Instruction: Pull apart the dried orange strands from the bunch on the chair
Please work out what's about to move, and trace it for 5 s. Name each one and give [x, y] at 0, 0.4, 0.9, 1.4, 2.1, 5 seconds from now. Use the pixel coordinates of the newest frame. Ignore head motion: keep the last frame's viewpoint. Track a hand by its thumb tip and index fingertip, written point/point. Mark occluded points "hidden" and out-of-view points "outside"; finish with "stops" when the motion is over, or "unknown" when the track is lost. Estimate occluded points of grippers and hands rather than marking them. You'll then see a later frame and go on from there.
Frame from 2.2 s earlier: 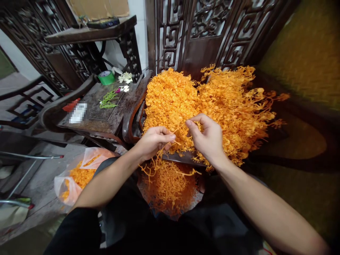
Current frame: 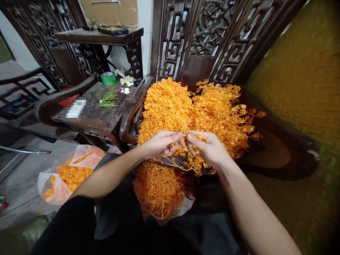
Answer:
sparse orange branching strand: [181, 147] [177, 163] [166, 161] [156, 165] [150, 171] hidden
left hand: [185, 134]/[183, 147] [182, 140]/[175, 154] [170, 134]/[166, 147] [160, 154]/[151, 168] [149, 180]/[144, 180] [237, 123]/[243, 117]
right hand: [187, 137]/[183, 139] [199, 121]/[200, 128] [188, 125]/[187, 130] [186, 128]/[190, 132] [149, 101]/[151, 92] [229, 139]/[241, 130]

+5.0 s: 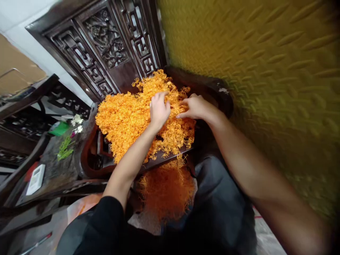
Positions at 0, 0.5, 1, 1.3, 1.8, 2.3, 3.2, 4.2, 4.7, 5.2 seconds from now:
long orange strand with florets: [164, 101] [161, 62] [127, 22] outside [95, 81] [107, 196] [129, 172] [125, 177] [128, 170] [126, 171]
left hand: [169, 104]/[171, 97] [162, 41]/[163, 49] unknown
right hand: [176, 117]/[181, 104] [168, 118]/[166, 105] [166, 110]/[171, 95] [162, 95]/[172, 89] [169, 79]/[171, 78] [114, 155]/[118, 152] [125, 174]/[129, 163] [139, 148]/[139, 141] [130, 164]/[133, 162] [134, 148]/[135, 151]

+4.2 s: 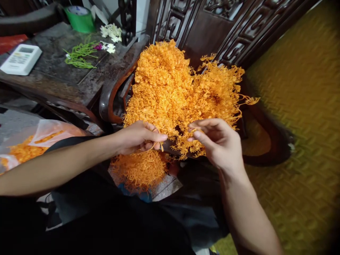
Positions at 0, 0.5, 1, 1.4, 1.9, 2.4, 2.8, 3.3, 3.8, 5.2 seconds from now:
long orange strand with florets: [162, 149] [165, 143] [163, 142] [168, 141] [166, 138] [171, 139] [164, 141] [166, 137] [177, 139] [159, 131]
left hand: [169, 138]/[158, 145] [175, 144]/[166, 149] [167, 141]/[159, 146] [174, 140]/[163, 145] [170, 145]/[161, 150] [172, 156]/[163, 158] [172, 132]/[171, 134] [177, 116]/[175, 127] [183, 130]/[177, 137] [156, 98]/[155, 109]
right hand: [196, 132]/[200, 124] [173, 139]/[176, 140] [191, 128]/[187, 131] [179, 130]/[189, 136] [211, 117]/[210, 115] [187, 116]/[195, 124] [206, 108]/[202, 109] [172, 136]/[169, 125] [185, 123]/[186, 131] [169, 134]/[167, 133]

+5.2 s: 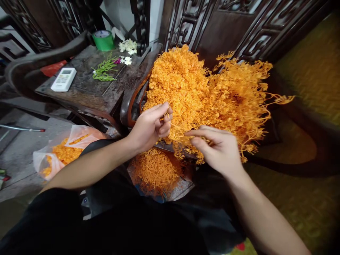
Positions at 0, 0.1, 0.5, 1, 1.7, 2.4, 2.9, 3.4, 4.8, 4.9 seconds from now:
long orange strand with florets: [175, 135] [175, 135] [220, 180] [183, 173] [160, 154] [162, 162] [158, 153] [149, 150] [165, 146] [171, 144]
left hand: [172, 103]/[171, 114] [174, 102]/[174, 111] [190, 140]/[186, 136] [178, 120]/[175, 121] [183, 133]/[175, 135] [196, 130]/[182, 141] [190, 116]/[179, 128] [182, 110]/[175, 120] [191, 121]/[179, 132] [191, 120]/[180, 132]
right hand: [185, 137]/[183, 136] [178, 141]/[181, 140] [203, 130]/[204, 147] [188, 141]/[187, 160] [232, 131]/[220, 125] [192, 157]/[190, 154] unknown

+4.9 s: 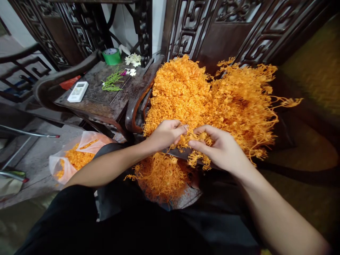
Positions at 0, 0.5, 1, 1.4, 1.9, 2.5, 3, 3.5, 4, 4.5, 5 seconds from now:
long orange strand with florets: [173, 149] [189, 149] [186, 149] [176, 145] [186, 145] [185, 140] [188, 147] [181, 136] [184, 139] [179, 136] [153, 104]
left hand: [191, 126]/[182, 136] [201, 130]/[185, 133] [197, 142]/[191, 140] [188, 133]/[183, 132] [195, 135]/[185, 126] [196, 132]/[187, 125] [194, 131]/[183, 125] [191, 127]/[180, 120] [193, 128]/[181, 122] [190, 123]/[177, 120] [173, 97]/[159, 101]
right hand: [186, 144]/[192, 137] [201, 128]/[208, 135] [191, 138]/[196, 141] [225, 115]/[228, 117] [187, 134]/[191, 133] [193, 134]/[190, 119] [237, 110]/[242, 120] [197, 131]/[193, 133] [194, 132]/[199, 133] [180, 140]/[182, 134] [178, 156]/[182, 163]

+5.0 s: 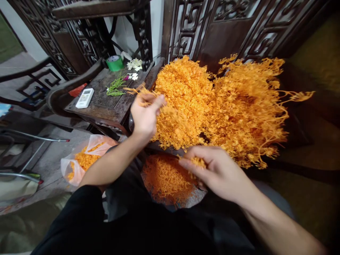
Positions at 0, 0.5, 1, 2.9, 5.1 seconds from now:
long orange strand with florets: [154, 106] [173, 129] [222, 142] [141, 104] [107, 98]
left hand: [173, 99]/[160, 103] [188, 131]/[182, 131] [186, 159]/[202, 168] [159, 105]/[156, 107] [129, 99]/[121, 102]
right hand: [181, 156]/[185, 163] [208, 135]/[203, 141] [238, 116]/[230, 127] [198, 122]/[196, 138] [173, 90]/[175, 96]

